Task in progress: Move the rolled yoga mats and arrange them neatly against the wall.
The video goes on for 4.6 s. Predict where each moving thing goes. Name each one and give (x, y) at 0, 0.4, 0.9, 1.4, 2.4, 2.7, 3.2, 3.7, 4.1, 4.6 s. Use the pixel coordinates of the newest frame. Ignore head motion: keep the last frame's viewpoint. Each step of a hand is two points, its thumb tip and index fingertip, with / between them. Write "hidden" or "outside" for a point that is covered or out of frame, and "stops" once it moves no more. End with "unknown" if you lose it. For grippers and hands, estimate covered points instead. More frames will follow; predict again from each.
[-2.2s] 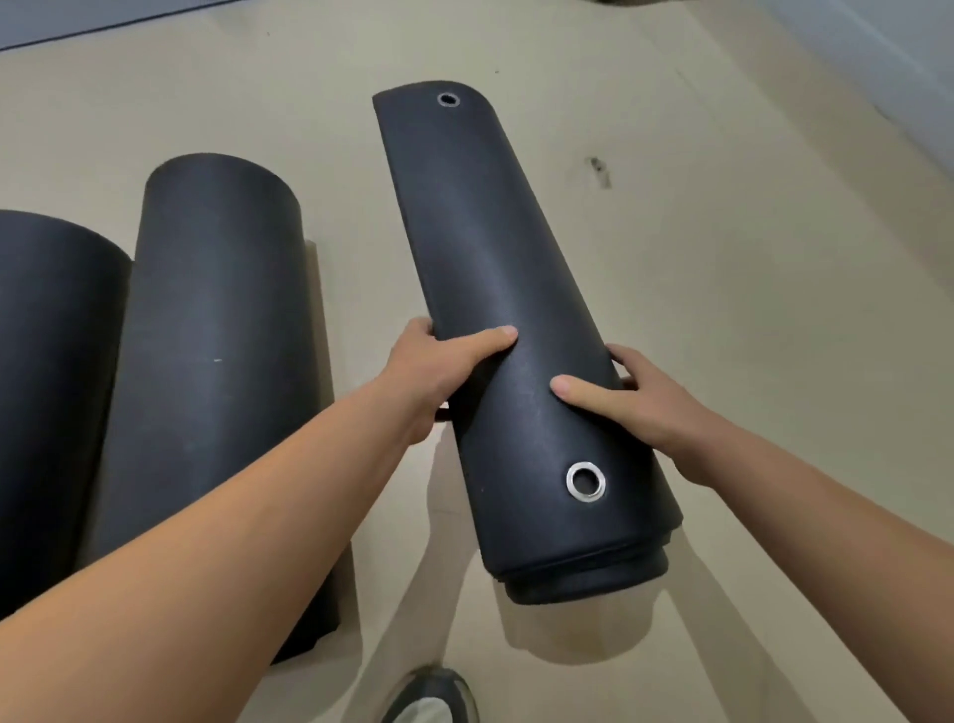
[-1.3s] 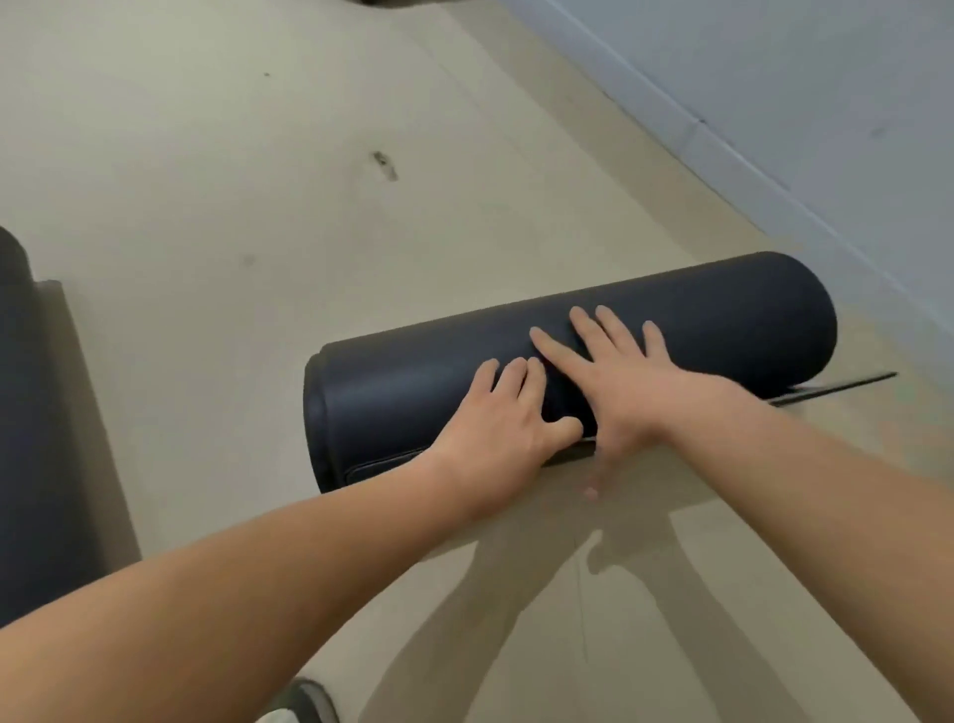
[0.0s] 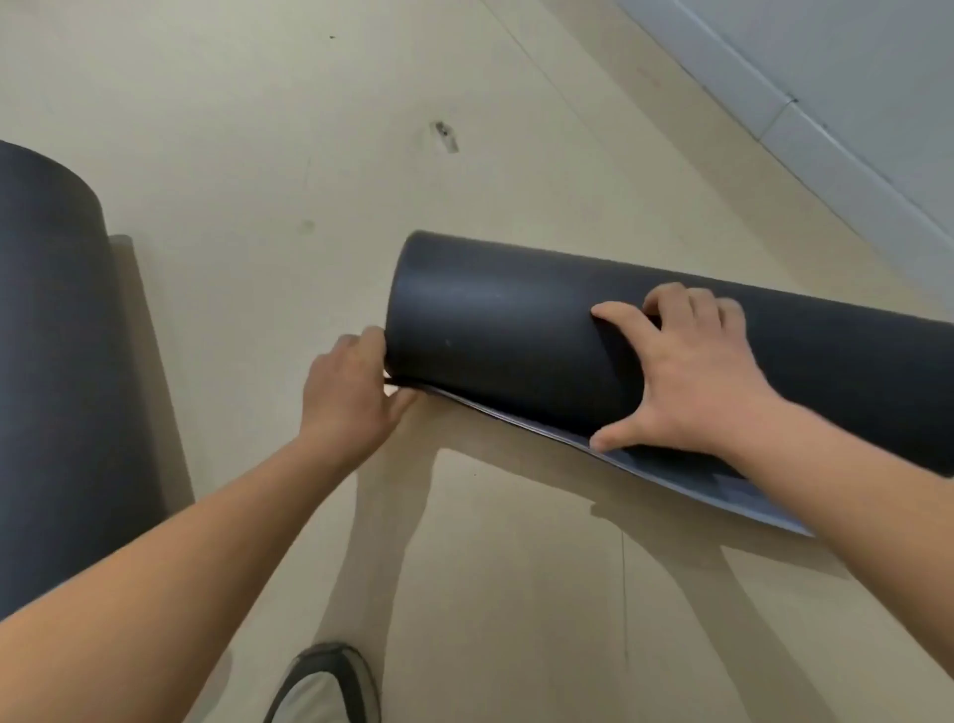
rolled black yoga mat with eyelets: (663, 373) (637, 382) (646, 421) (647, 451) (784, 449) (796, 432) (936, 352) (950, 352) (951, 334) outside
left hand: (419, 385)/(384, 359) (381, 404)/(377, 364) (405, 378)/(351, 356) (457, 362)/(367, 378) (887, 483)/(759, 493) (876, 469)/(765, 475) outside/(894, 419) outside/(859, 403) outside/(881, 382) outside
right hand: (576, 446)/(594, 302) (601, 449)/(632, 287) (689, 468)/(664, 340) (690, 533)/(673, 369) (885, 562)/(850, 396) (922, 564)/(887, 399) outside outside outside outside

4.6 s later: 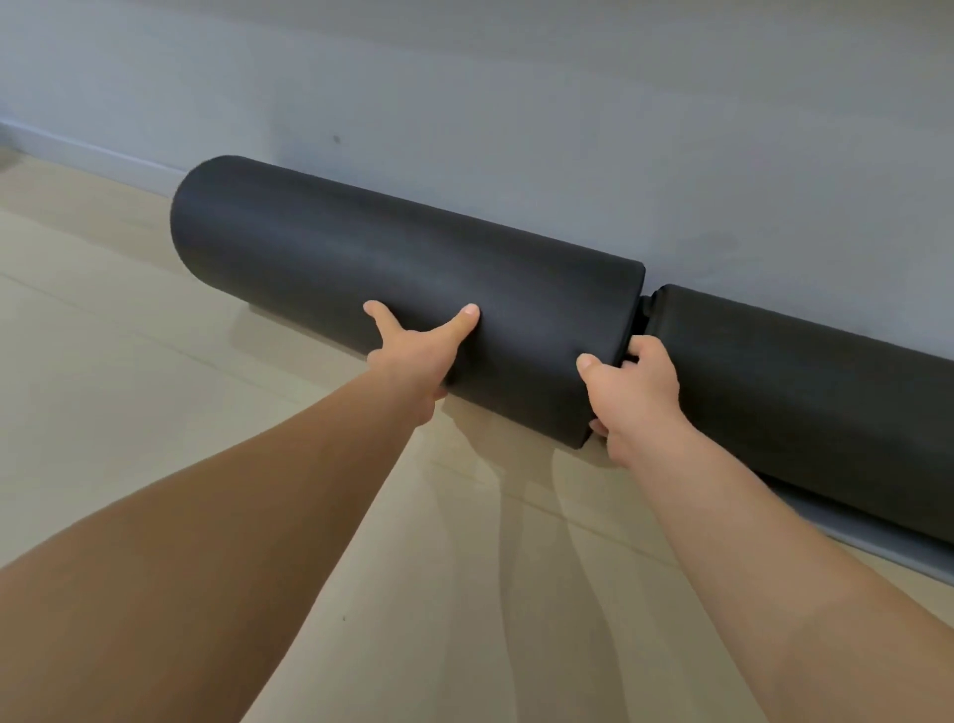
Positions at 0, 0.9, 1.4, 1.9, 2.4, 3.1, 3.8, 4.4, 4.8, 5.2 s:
rolled black yoga mat with eyelets: (417, 295) (382, 292) stops
left hand: (480, 297)/(365, 300) (423, 354)/(377, 340) (230, 573)/(238, 539) outside unknown
right hand: (591, 350)/(617, 331) (525, 420)/(540, 404) (302, 517)/(326, 506) outside outside outside outside outside outside outside

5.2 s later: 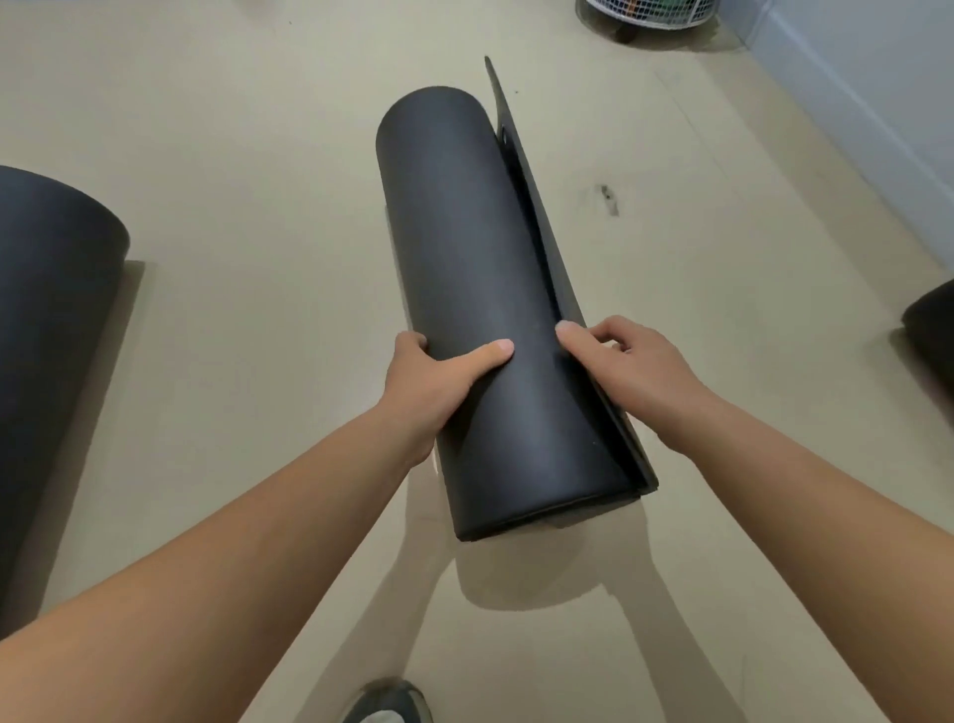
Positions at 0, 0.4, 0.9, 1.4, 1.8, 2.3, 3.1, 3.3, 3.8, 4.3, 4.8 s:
rolled black yoga mat with eyelets: (492, 306) (639, 311) (841, 483) (871, 515) (924, 582) outside outside hidden hidden hidden hidden
left hand: (509, 335)/(443, 335) (632, 354)/(583, 292) (685, 483)/(786, 395) (684, 420)/(642, 351) (622, 455)/(557, 380) (726, 463)/(689, 365) outside outside outside outside outside
right hand: (560, 326)/(570, 349) (698, 400)/(710, 435) (602, 532)/(607, 540) (835, 559)/(810, 395) (878, 603)/(817, 437) (892, 688)/outside outside outside outside outside outside

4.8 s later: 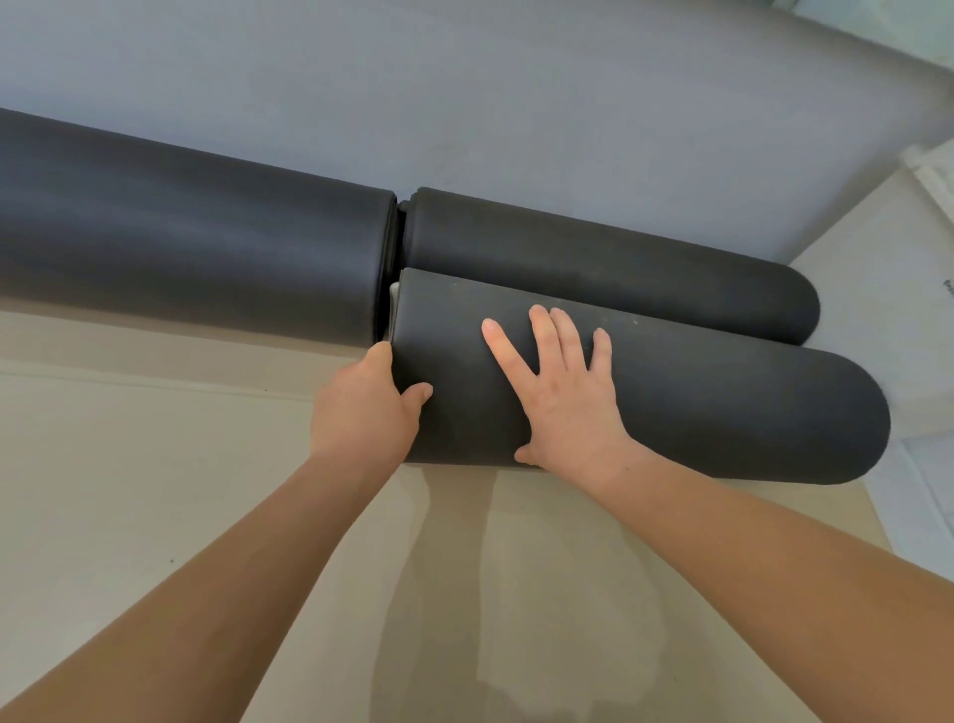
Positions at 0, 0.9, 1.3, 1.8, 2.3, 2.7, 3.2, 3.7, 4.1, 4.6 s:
rolled black yoga mat with eyelets: (629, 385) outside stops
left hand: (423, 380)/(392, 382) outside unknown
right hand: (514, 452)/(500, 313) outside unknown

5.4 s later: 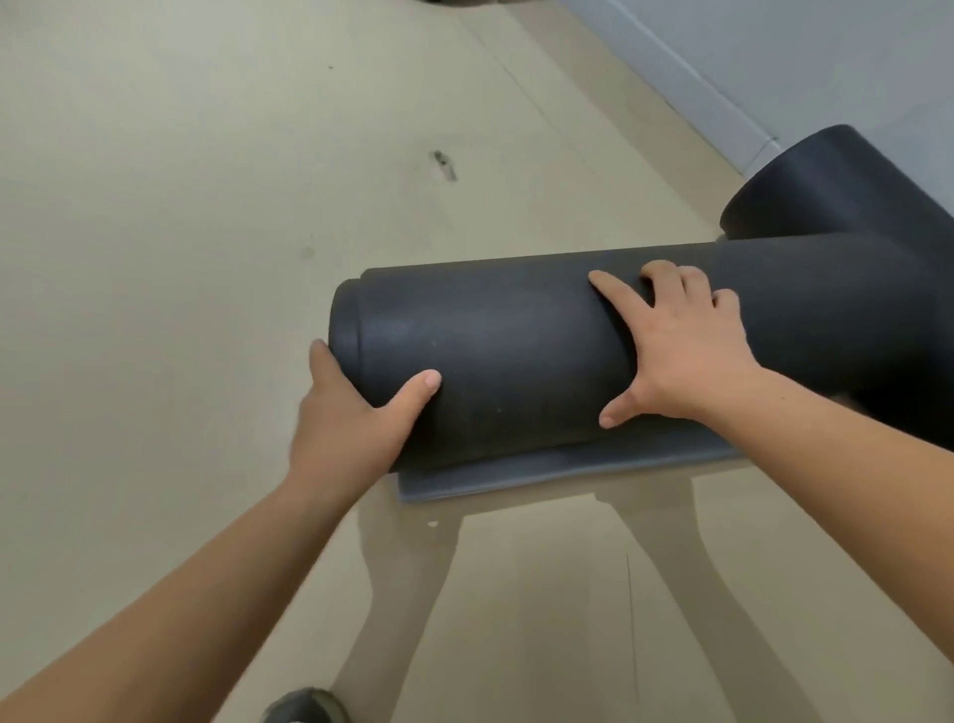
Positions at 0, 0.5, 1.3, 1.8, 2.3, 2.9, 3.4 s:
thick rolled black yoga mat with eyelets: (619, 350) (661, 349) (631, 380) (744, 364) (750, 388) (830, 342) (847, 362)
left hand: (432, 370)/(357, 349) (479, 402)/(438, 372) (397, 343)/(380, 298) (518, 331)/(487, 256) (733, 412)/(621, 418) (862, 378)/(765, 355) (865, 414)/(762, 383)
right hand: (587, 421)/(596, 260) (622, 429)/(633, 266) (586, 458)/(578, 277) (697, 433)/(722, 282) (810, 460)/(825, 317) (850, 424)/(942, 317) (900, 476)/outside

